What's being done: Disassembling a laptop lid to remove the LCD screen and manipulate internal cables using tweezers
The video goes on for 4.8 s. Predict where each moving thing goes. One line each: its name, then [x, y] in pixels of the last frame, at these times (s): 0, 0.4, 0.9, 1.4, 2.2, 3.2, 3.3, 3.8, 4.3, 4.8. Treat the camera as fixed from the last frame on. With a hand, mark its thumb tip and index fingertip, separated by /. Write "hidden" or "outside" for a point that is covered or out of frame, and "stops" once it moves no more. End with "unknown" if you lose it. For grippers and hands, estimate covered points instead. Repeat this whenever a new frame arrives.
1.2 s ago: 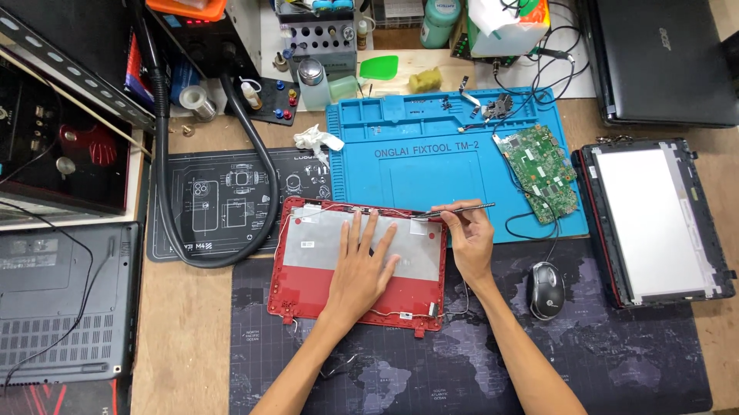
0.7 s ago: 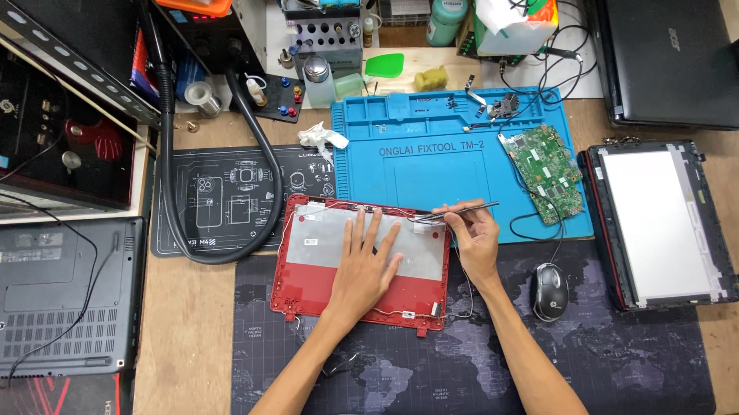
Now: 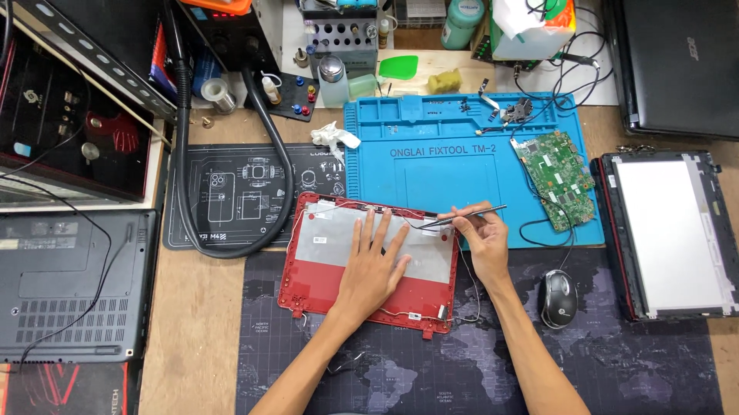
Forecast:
metal tweezers: [465, 216] [464, 214] [455, 215] [412, 211] [406, 219] [449, 208] [454, 206] [469, 204] [365, 244] [352, 238]
display cable with connectors: [442, 311] [441, 312] [414, 316] [414, 316] [414, 316] [413, 317] [414, 317] [398, 258] stops
thin white antenna wire: [294, 234] [294, 234] [294, 234] [294, 234] [294, 234] [294, 234] [294, 234] [294, 234] [281, 246] [285, 229]
left hand: [410, 257]/[409, 226] [408, 255]/[406, 227] [373, 246]/[372, 231] [381, 249]/[376, 229] [380, 249]/[377, 229] [385, 319]/[384, 300] [382, 312]/[380, 301] [309, 259]/[321, 251] [286, 262]/[290, 244] [297, 232]/[291, 230]
right hand: [454, 215]/[455, 214] [453, 216]/[455, 212] [438, 216]/[438, 210] [404, 213]/[403, 208] [397, 221]/[398, 218] [434, 210]/[434, 204] [439, 208]/[441, 203] [457, 205]/[462, 201] [356, 252]/[357, 242] [342, 244]/[344, 236]

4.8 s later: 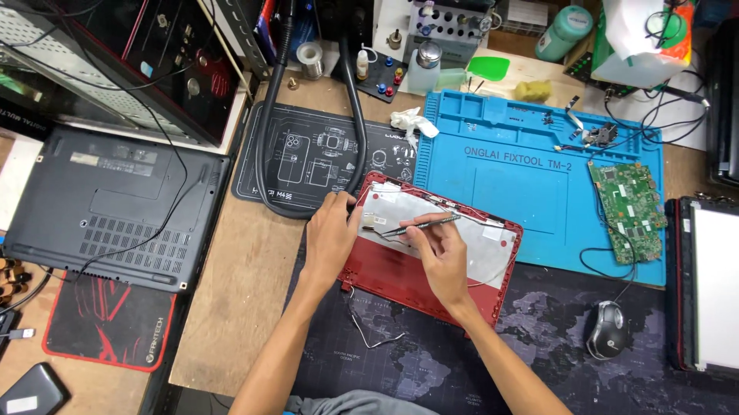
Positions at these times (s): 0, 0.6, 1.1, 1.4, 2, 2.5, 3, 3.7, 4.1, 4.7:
red laptop lid: [430, 250] [428, 252] [428, 252] [433, 252] [443, 259] [446, 234] [443, 235] [448, 238] [450, 229] [650, 236]
metal tweezers: [420, 226] [431, 232] [440, 237] [419, 268] [411, 298] [402, 275] [468, 290] [519, 278] [553, 276] hidden
thin white antenna wire: [360, 203] [366, 192] [371, 198] [379, 201] [388, 200] [389, 183] [455, 239] stops
left hand: [359, 210]/[353, 206] [347, 196]/[347, 203] [362, 200]/[357, 200] [370, 196]/[366, 202] [381, 199]/[376, 211] [340, 191]/[355, 196] [425, 236]/[421, 211] [383, 224]/[364, 195] [364, 201]/[368, 186] [508, 217]/[519, 222]
right hand: [410, 230]/[413, 222] [422, 233]/[424, 227] [425, 240]/[426, 234] [416, 280]/[409, 271] [417, 312]/[407, 288] [405, 277]/[402, 266] [468, 299]/[477, 293] [506, 275]/[527, 259] [536, 270]/[534, 247] [665, 355]/[675, 348]

